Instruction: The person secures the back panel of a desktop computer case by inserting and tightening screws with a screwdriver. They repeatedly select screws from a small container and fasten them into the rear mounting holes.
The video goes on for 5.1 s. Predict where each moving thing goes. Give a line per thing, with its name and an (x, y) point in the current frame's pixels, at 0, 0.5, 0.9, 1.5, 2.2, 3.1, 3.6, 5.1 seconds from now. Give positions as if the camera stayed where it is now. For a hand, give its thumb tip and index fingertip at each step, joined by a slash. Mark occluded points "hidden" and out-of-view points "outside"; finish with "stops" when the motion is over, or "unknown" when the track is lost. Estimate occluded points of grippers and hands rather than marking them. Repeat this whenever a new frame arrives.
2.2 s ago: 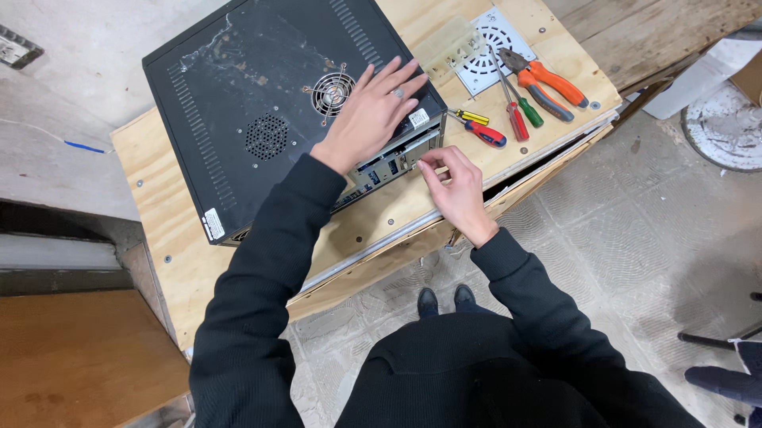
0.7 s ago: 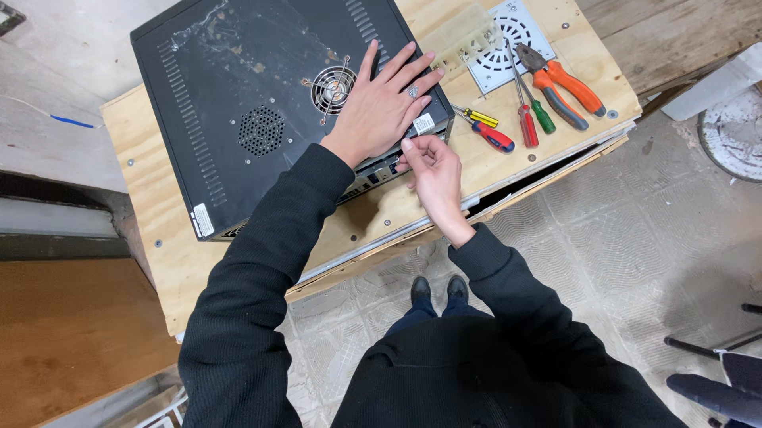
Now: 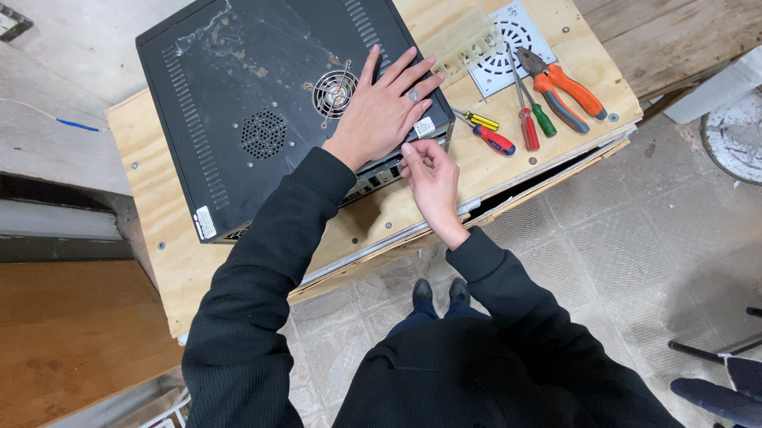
black desktop computer case: (286, 105) (286, 105) (286, 105) (286, 105) (286, 105) (286, 105) (287, 89) (302, 94)
small metal screw: (405, 145) (405, 147) (409, 143) (488, 171) (460, 69) hidden hidden hidden
left hand: (429, 102)/(445, 73) (430, 104)/(444, 75) (430, 103)/(444, 76) (412, 149)/(420, 123) (411, 146)/(412, 130) (333, 166)/(312, 148) (231, 214)/(180, 207) (231, 233)/(193, 218)
right hand: (404, 146)/(404, 154) (409, 149)/(407, 157) (407, 142)/(401, 155) (490, 172)/(488, 171) (463, 72)/(462, 72) (461, 130)/(440, 84) (426, 141)/(413, 125) (418, 125)/(417, 97)

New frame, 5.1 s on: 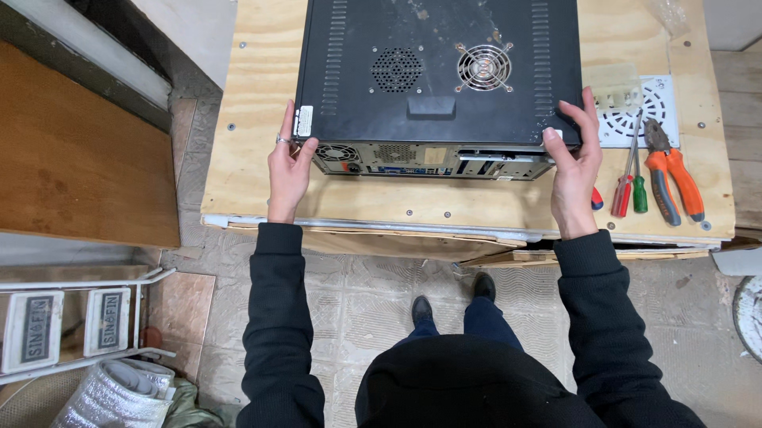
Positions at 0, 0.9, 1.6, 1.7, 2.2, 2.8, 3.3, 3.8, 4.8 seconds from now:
left hand: (311, 141)/(287, 109) (314, 138)/(289, 107) (492, 148)/(529, 130) (480, 159)/(526, 130) (507, 143)/(535, 132) stops
right hand: (546, 130)/(562, 103) (570, 135)/(582, 102) (556, 148)/(565, 114) (561, 155)/(578, 115) (601, 130)/(590, 117) (565, 111)/(553, 109) (562, 122)/(553, 117) (563, 124)/(551, 115) (541, 125)/(542, 126)

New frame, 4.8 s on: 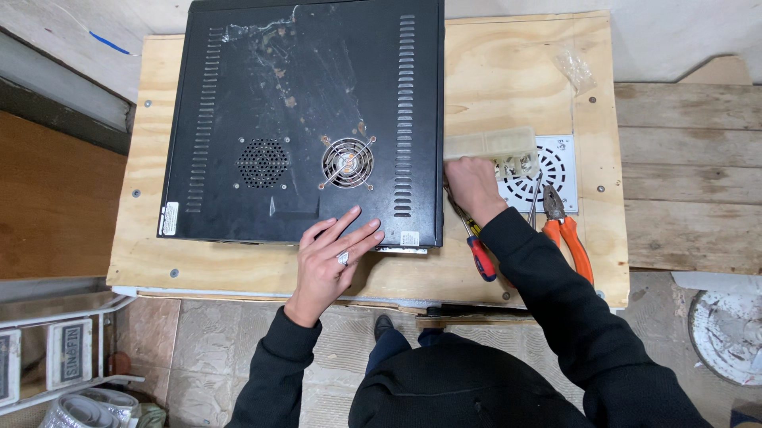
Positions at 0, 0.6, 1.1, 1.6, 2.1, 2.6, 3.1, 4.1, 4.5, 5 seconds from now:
small metal screw: hidden hidden (448, 179) (413, 274) (383, 246) stops
left hand: (365, 244)/(386, 237) (366, 245)/(384, 235) (367, 247)/(386, 238) (364, 250)/(379, 234) (361, 253)/(374, 237) (352, 251)/(373, 241) (350, 251)/(373, 240) (355, 253)/(372, 242) stops
right hand: (455, 180)/(456, 181) (454, 180)/(454, 177) (454, 186)/(455, 178) (422, 279)/(417, 275) (389, 253)/(387, 249) (388, 252)/(388, 249) (385, 252)/(385, 249) (390, 246)/(384, 242) (383, 253)/(389, 246) (388, 250)/(389, 247)

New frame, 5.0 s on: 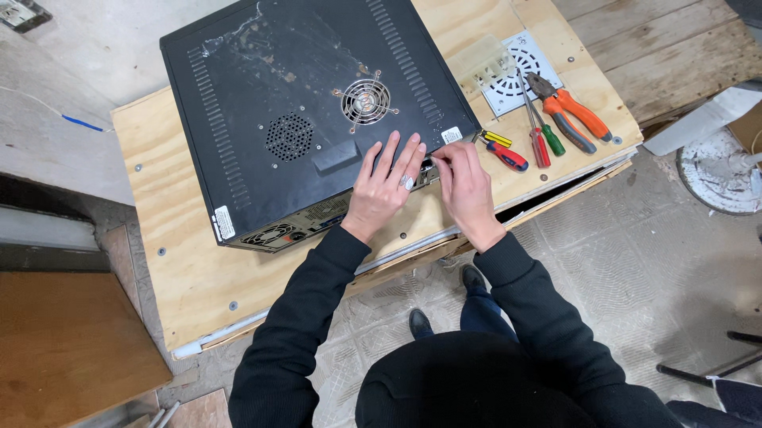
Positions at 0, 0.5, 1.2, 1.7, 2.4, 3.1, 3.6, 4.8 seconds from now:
small metal screw: (431, 156) (431, 156) (436, 157) (444, 161) (477, 107) (500, 107) (520, 104) hidden
left hand: (413, 164)/(425, 144) (412, 165)/(425, 144) (416, 167)/(428, 145) (418, 161)/(429, 142) (433, 160)/(435, 139) (433, 155)/(434, 141) (430, 150)/(429, 140) (427, 150)/(430, 142)
right hand: (436, 157)/(436, 154) (439, 156)/(441, 158) (438, 156)/(431, 160) (447, 165)/(439, 165) (477, 109)/(479, 106) (503, 111)/(499, 106) (524, 107)/(521, 106) (483, 92)/(491, 86)

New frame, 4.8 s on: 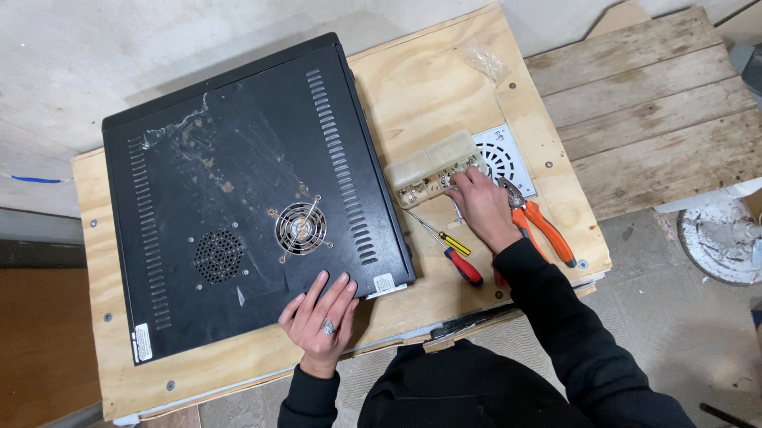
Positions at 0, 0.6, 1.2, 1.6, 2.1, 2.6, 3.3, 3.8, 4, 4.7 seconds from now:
small metal screw: hidden hidden hidden (451, 221) (412, 352) outside (373, 398) (362, 310) (364, 295) (367, 284)
left hand: (351, 296)/(356, 286) (352, 295)/(357, 284) (349, 297)/(355, 284) (353, 296)/(352, 283) (406, 379)/(413, 378) outside (327, 412)/(350, 410) (339, 303)/(350, 291) (340, 303)/(350, 292) (330, 306)/(350, 296)
right hand: (447, 189)/(456, 184) (452, 180)/(450, 180) (447, 172)/(452, 185) (452, 225)/(446, 229) (420, 345)/(410, 340) (398, 424)/(391, 408) (371, 407)/(374, 392) (365, 314)/(365, 305) (365, 300)/(367, 289) (370, 287)/(371, 282)

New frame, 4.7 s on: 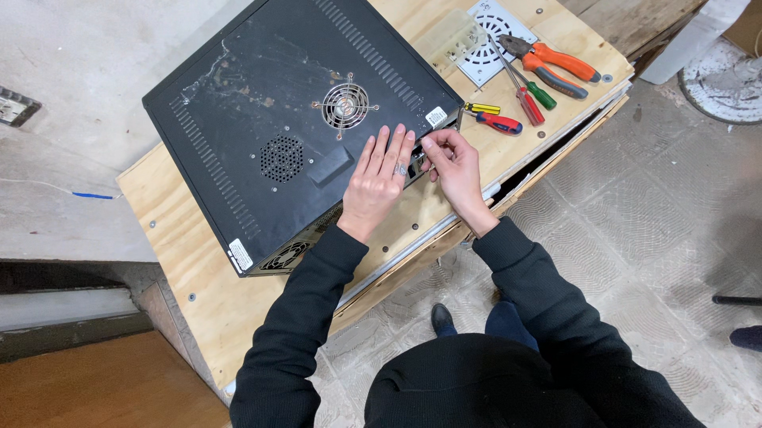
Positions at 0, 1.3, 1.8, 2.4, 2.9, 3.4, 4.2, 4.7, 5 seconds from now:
red and blue handled screwdriver: (499, 122) (499, 122) (499, 122) (499, 122) (499, 122) (507, 119) (476, 138) stops
left hand: (398, 157)/(413, 132) (399, 155)/(413, 132) (397, 157)/(412, 131) (397, 155)/(412, 132) (399, 155)/(409, 132) (409, 154)/(412, 131) (411, 141)/(423, 120) stops
right hand: (426, 138)/(424, 139) (425, 138)/(416, 147) (422, 144)/(427, 140) (420, 140)/(422, 142) (484, 136)/(487, 116) (500, 127)/(505, 114) (464, 145)/(467, 132) (510, 114)/(524, 98) (526, 106)/(531, 92)

